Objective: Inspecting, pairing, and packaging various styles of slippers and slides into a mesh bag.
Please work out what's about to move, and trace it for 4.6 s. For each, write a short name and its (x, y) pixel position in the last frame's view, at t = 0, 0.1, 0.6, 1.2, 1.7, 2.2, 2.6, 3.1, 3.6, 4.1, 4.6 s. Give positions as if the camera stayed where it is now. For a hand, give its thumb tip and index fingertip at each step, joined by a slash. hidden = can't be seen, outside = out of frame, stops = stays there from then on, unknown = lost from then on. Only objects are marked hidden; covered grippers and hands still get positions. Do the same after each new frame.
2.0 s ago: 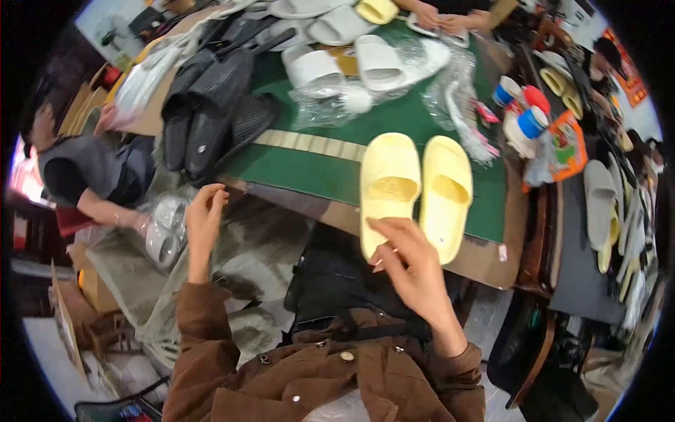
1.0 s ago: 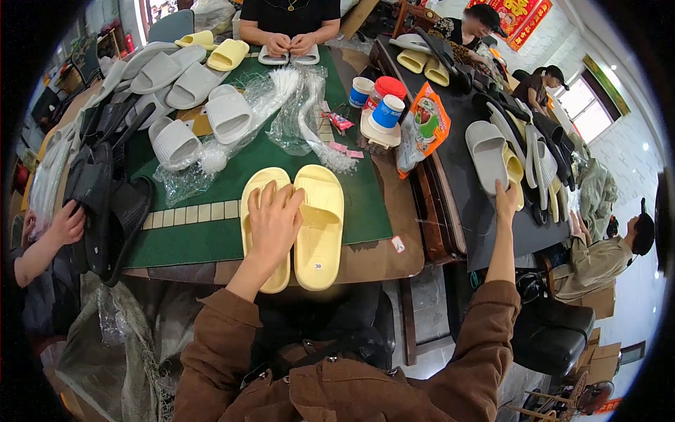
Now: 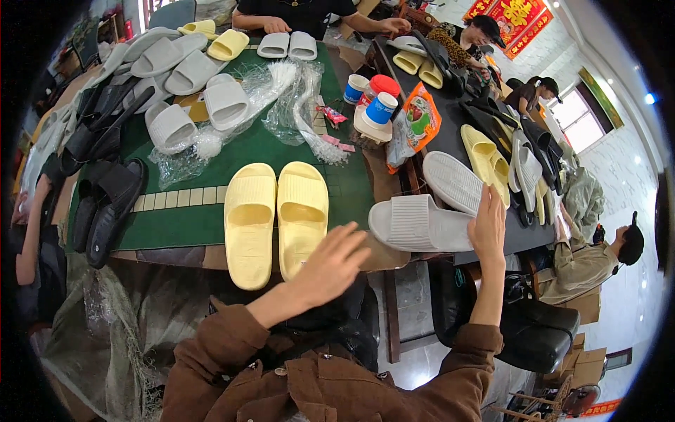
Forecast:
yellow slide, left foot: (250, 224) (250, 224) (250, 224) (250, 224) (250, 224) (250, 224) (211, 233) (192, 240) (192, 240) (199, 232) (207, 225)
yellow slide, right foot: (303, 218) (303, 218) (303, 218) (303, 218) (303, 218) (303, 218) (260, 215) (244, 221) (244, 221) (250, 217) (256, 212)
gray ribbed slide, left foot: (422, 225) (420, 221) (418, 227) (374, 169) (353, 197) (335, 204) (313, 223) (299, 225) stops
gray ribbed slide, right foot: (455, 183) (454, 182) (447, 176) (453, 191) (393, 214) (375, 236) (369, 215) (338, 224) stops
left hand: (353, 269)/(370, 249) (376, 273)/(401, 252) (390, 236)/(406, 203) (383, 226)/(334, 168) (350, 240)/(348, 203) (343, 256)/(340, 236) (312, 265)/(309, 236) (303, 270)/(295, 239) (245, 255)/(232, 242) (241, 237)/(221, 216) (244, 211)/(227, 212)
right hand: (480, 215)/(489, 186) (476, 213)/(480, 182) (475, 208)/(474, 192) (463, 248)/(469, 221) (409, 223)/(402, 218) (389, 244)/(381, 235) (378, 225)/(381, 214) (365, 229)/(375, 213) (389, 209)/(389, 191) (353, 197)/(338, 191) (286, 218)/(277, 218)

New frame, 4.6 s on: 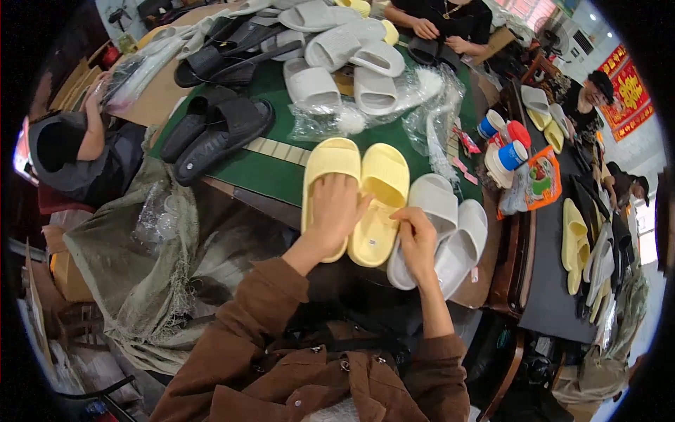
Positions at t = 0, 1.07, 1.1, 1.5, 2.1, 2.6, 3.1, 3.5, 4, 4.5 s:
yellow slide, left foot: (330, 195) (244, 172) (240, 173) (183, 128) (188, 113) stops
yellow slide, right foot: (379, 204) (280, 203) (278, 198) (212, 142) (208, 128) stops
gray ribbed slide, left foot: (425, 224) (425, 224) (425, 224) (425, 224) (425, 224) (425, 224) (427, 233) (419, 228) (397, 233) (397, 234)
gray ribbed slide, right foot: (460, 248) (460, 248) (460, 248) (460, 248) (460, 248) (460, 248) (459, 252) (456, 251) (435, 259) (432, 259)
thin clear plastic tie: hidden (392, 217) (391, 218) (390, 217) (408, 204) (501, 223) (411, 295) hidden hidden hidden
left hand: (368, 198)/(351, 191) (261, 184)/(257, 177) (256, 180)/(251, 173) (196, 125)/(193, 121) (271, 126)/(277, 116) (394, 260)/(389, 281) (391, 236)/(404, 243) (434, 248)/(429, 218) (418, 251)/(419, 222) (392, 258)/(403, 249)
right hand: (405, 222)/(398, 218) (407, 221)/(398, 223) (407, 221)/(398, 223) (407, 223)/(398, 223) (418, 211)/(409, 205) (485, 249)/(494, 230) (462, 270)/(462, 258) (449, 237)/(453, 234) (427, 243)/(426, 242) (424, 242)/(424, 241)

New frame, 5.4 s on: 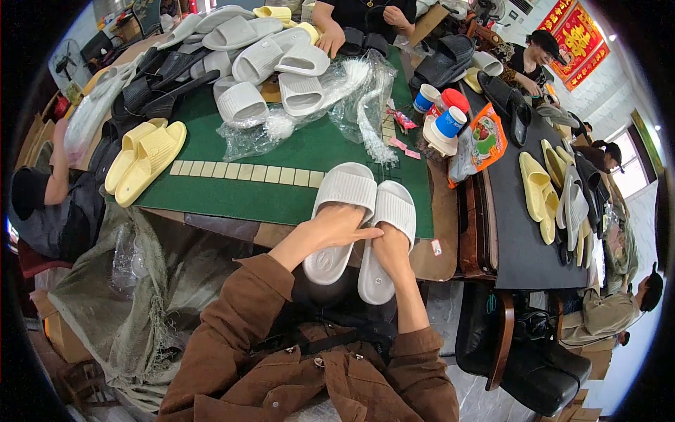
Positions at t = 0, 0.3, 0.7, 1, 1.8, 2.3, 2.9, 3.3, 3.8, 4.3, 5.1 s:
gray ribbed slide, left foot: (340, 222) (332, 229) (332, 230) (332, 231) (329, 236) stops
gray ribbed slide, right foot: (387, 242) (377, 249) (374, 250) (373, 251) (372, 255) (371, 258) (370, 262) (365, 260) stops
thin clear plastic tie: hidden hidden hidden hidden (380, 241) (372, 180) (348, 177) (365, 170) (372, 178) (366, 174) (362, 173)
left hand: (378, 234)/(360, 204) (366, 252)/(356, 220) (360, 243)/(353, 228) (361, 243)/(353, 229) (360, 245)/(351, 234) (363, 244)/(353, 228) (367, 244)/(353, 225) (352, 263)/(344, 243) (369, 182)/(365, 178) (360, 176)/(358, 175) (356, 177)/(357, 176)
right hand: (377, 230)/(377, 228) (369, 235)/(365, 240) (364, 236)/(362, 242) (362, 239)/(362, 247) (387, 238)/(387, 236) (376, 190)/(375, 193) (355, 185)/(354, 185) (371, 177)/(369, 176) (378, 173)/(375, 172) (381, 172)/(376, 170) (369, 178)/(366, 180)

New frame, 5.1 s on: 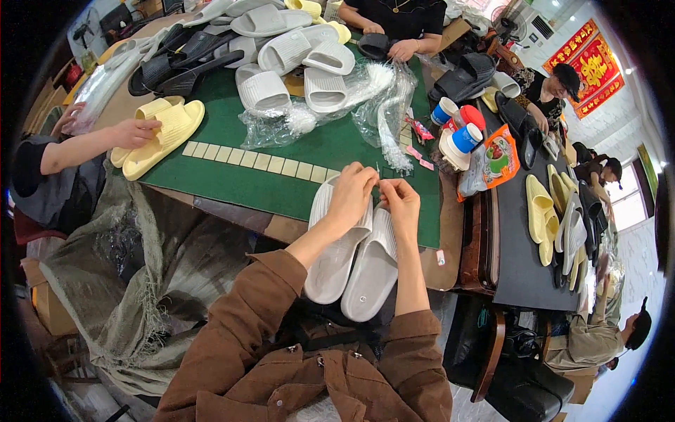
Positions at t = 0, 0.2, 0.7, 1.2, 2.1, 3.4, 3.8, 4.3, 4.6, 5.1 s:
left hand: (372, 180)/(372, 180) (373, 182)/(372, 181) (372, 181)/(372, 181) (374, 181)/(373, 181) (374, 182)/(374, 181) (376, 178)/(373, 177) (373, 174)/(369, 173) (361, 163)/(360, 164) (371, 175)/(369, 175) (360, 163)/(361, 161)
right hand: (383, 183)/(380, 184) (385, 182)/(381, 184) (391, 180)/(386, 180) (387, 181)/(382, 181) (386, 183)/(382, 184) (386, 177)/(384, 171) (380, 183)/(378, 179) (384, 183)/(382, 180) (379, 184)/(377, 180) (392, 183)/(393, 174)

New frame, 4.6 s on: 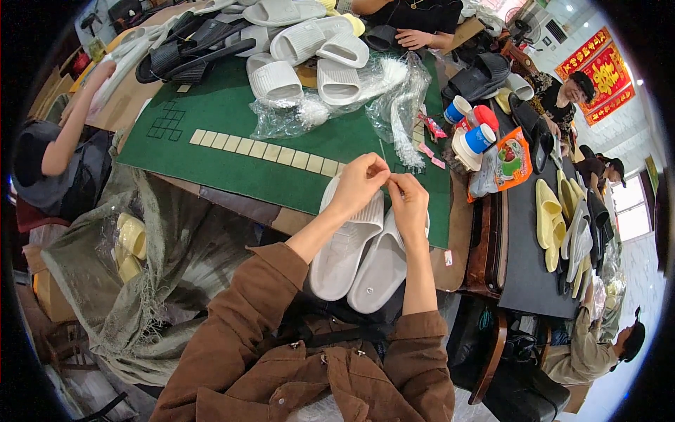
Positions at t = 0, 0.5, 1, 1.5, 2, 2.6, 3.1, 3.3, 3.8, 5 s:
gray ribbed slide, left foot: (345, 235) (345, 235) (345, 235) (345, 235) (345, 228) (178, 162) (126, 118) (132, 124) (133, 133) (133, 133)
gray ribbed slide, right foot: (381, 262) (381, 262) (381, 262) (381, 262) (393, 253) (222, 164) (152, 125) (156, 122) (164, 122) (164, 122)
yellow ribbed slide, left foot: (546, 212) (546, 212) (546, 212) (546, 212) (546, 212) (546, 212) (546, 212) (546, 212) (542, 215) (346, 184)
yellow ribbed slide, right foot: (555, 242) (555, 242) (555, 242) (555, 242) (555, 242) (555, 242) (555, 242) (555, 242) (556, 238) (436, 228)
left hand: (384, 171)/(382, 171) (373, 158)/(374, 156) (372, 160)/(375, 153) (386, 179)/(393, 167) (387, 264)/(413, 244) (205, 161)/(222, 134) (148, 118)/(161, 96) (148, 121)/(160, 96) (218, 125)/(226, 103) (316, 195)/(331, 156)
right hand: (392, 181)/(389, 176) (405, 180)/(405, 171) (448, 185)/(444, 177) (538, 203)/(543, 179) (511, 216)/(510, 205) (490, 226)/(484, 216) (529, 263)/(533, 252) (537, 255)/(545, 248) (533, 247)/(537, 247) (476, 254)/(495, 243)

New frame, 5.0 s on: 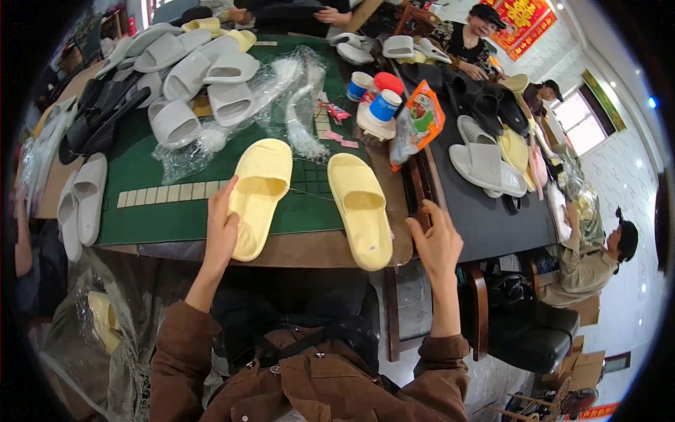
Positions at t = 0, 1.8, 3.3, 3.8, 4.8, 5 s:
yellow ribbed slide, left foot: (258, 198) (267, 216) (262, 217) (265, 223) stops
yellow ribbed slide, right foot: (360, 210) (360, 210) (319, 223) (315, 230) (315, 234) (313, 236)
left hand: (235, 218)/(236, 178) (211, 202)/(218, 188) (295, 229)/(280, 213) (295, 229)/(282, 213) (311, 222)/(287, 213) (310, 222)/(286, 217)
right hand: (410, 221)/(427, 203) (375, 250)/(375, 240) (303, 211)/(300, 203) (300, 218)/(296, 221) (306, 157)/(308, 156) (299, 160)/(303, 160)

